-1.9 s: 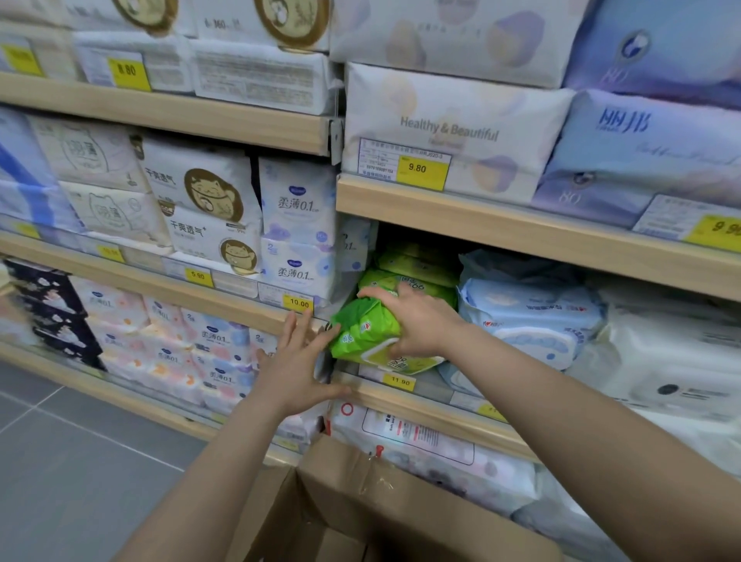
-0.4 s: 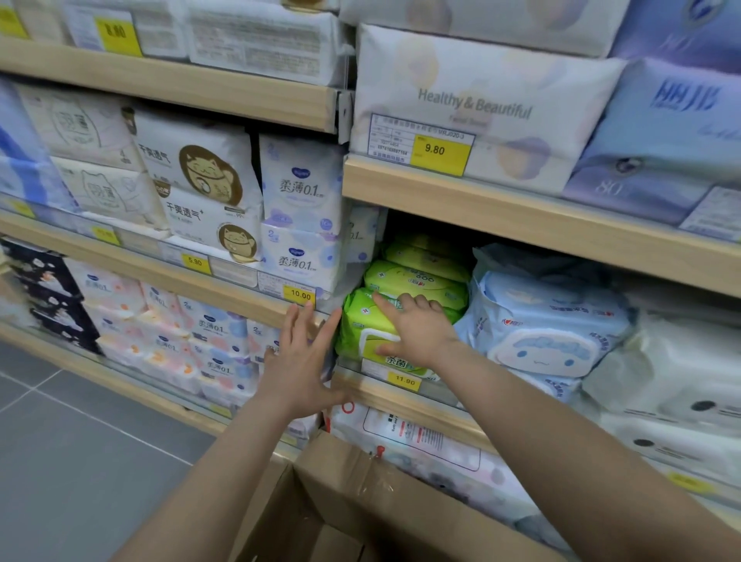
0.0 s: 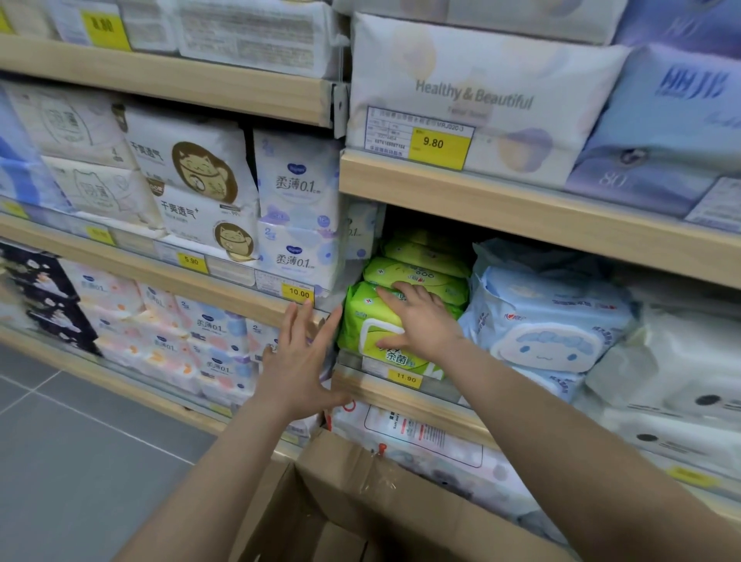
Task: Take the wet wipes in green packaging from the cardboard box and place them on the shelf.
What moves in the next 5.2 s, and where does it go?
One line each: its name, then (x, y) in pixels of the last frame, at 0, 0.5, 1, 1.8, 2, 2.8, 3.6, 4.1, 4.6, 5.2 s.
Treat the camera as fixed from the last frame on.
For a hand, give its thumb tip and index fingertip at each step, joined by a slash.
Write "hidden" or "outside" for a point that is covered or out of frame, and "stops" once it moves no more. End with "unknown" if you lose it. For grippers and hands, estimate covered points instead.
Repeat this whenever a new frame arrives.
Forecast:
green wet wipes pack: (388, 328) (403, 341) stops
green wet wipes pack: hidden hidden outside outside outside outside outside outside (211, 390) (200, 374)
green wet wipes pack: hidden hidden outside outside outside outside outside outside (407, 380) (401, 268)
left hand: (353, 395)/(335, 305) (339, 430)/(322, 364) outside outside outside outside outside outside (248, 441)/(224, 323) (243, 415)/(214, 320)
right hand: (375, 342)/(379, 283) (393, 412)/(386, 357) outside outside outside outside outside outside (425, 410)/(383, 318) (397, 308)/(367, 230)

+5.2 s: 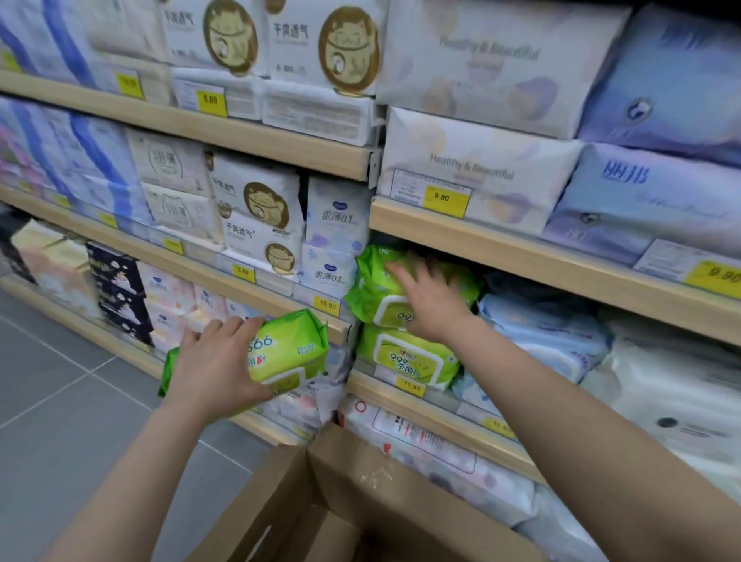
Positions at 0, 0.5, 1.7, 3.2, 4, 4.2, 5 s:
green wet wipes pack: (247, 362) (246, 369) (371, 319) (374, 294) stops
green wet wipes pack: (411, 290) (439, 281) (447, 282) hidden hidden hidden hidden
left hand: (280, 393)/(263, 319) (286, 396)/(260, 340) (406, 352)/(408, 282) (674, 460)/(678, 417) (729, 460)/outside (727, 461)/outside outside
right hand: (407, 323)/(387, 258) (429, 308)/(407, 271) (526, 392)/(534, 324) (723, 495)/(729, 432) outside outside outside

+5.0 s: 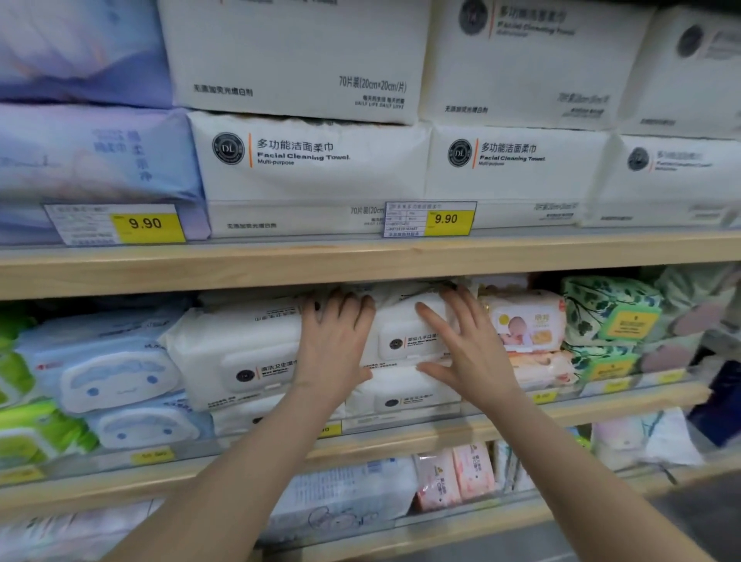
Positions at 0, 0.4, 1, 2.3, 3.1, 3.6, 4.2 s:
green wet wipes pack: (12, 362) (12, 362) (12, 362) (12, 362) outside (4, 365) (1, 363)
left hand: (366, 380)/(357, 302) (378, 387)/(359, 299) (361, 397)/(348, 308) (165, 396)/(133, 333) (36, 386)/(34, 336) (10, 409)/(5, 341) outside
right hand: (417, 366)/(422, 302) (406, 382)/(437, 308) (413, 394)/(446, 325) (225, 386)/(212, 306) (147, 387)/(157, 310) (112, 399)/(65, 335) outside

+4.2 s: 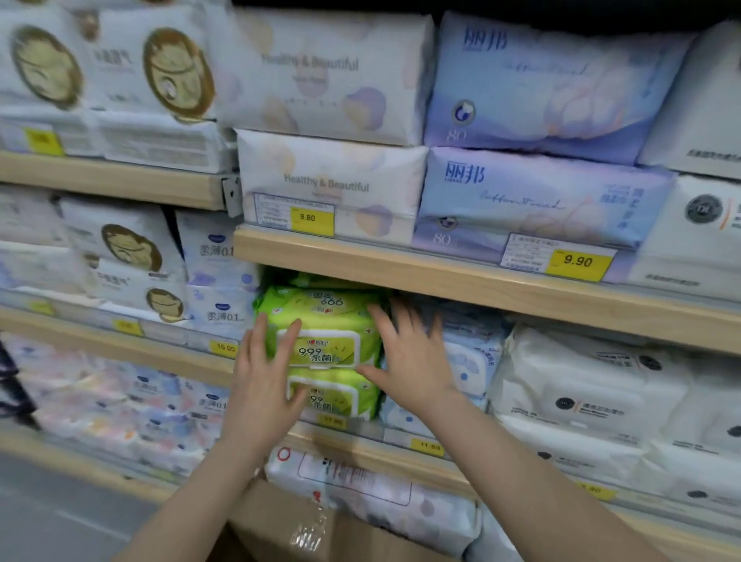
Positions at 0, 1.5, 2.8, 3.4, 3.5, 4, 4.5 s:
left hand: (306, 386)/(298, 321) (220, 349)/(188, 299) (326, 320)/(327, 297) (381, 331)/(369, 315) (380, 329)/(367, 316) (313, 352)/(269, 309) (371, 341)/(339, 293)
right hand: (358, 366)/(375, 305) (238, 341)/(253, 301) (348, 320)/(369, 322) (427, 356)/(435, 327) (426, 347)/(434, 323) (379, 377)/(385, 345) (393, 371)/(408, 324)

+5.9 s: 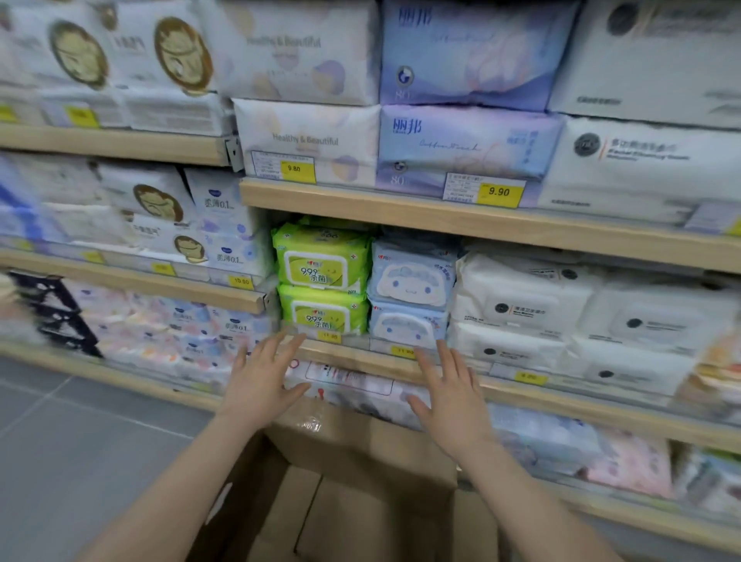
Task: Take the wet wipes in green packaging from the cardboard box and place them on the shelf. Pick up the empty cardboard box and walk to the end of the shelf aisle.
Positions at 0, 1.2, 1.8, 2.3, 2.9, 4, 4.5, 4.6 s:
open cardboard box: (353, 498) (222, 546) (5, 516) (71, 456) outside outside outside outside
left hand: (307, 388)/(301, 337) (25, 548)/(59, 461) outside outside outside unknown
right hand: (408, 389)/(417, 343) (355, 472)/(365, 413) (255, 359)/(242, 297) (230, 343)/(210, 301) (160, 234)/(127, 204) outside outside outside

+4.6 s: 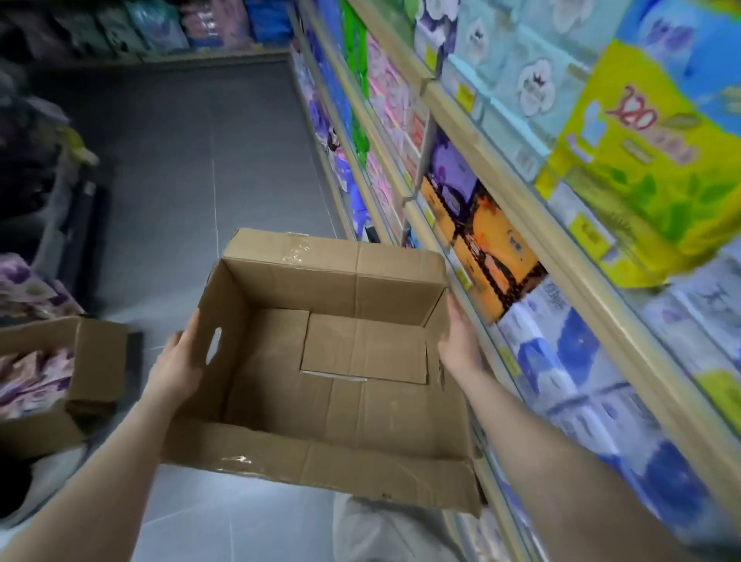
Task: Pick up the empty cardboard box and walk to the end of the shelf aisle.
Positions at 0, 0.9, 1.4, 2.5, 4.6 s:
open cardboard box: (328, 369) (230, 99) (239, 75) outside (245, 45)
left hand: (189, 360)/(195, 303) (132, 86)/(125, 57) (172, 63)/(169, 47) outside (220, 45)/(214, 41)
right hand: (445, 334)/(452, 288) (315, 107)/(322, 74) (306, 84)/(307, 66) outside (268, 45)/(272, 45)

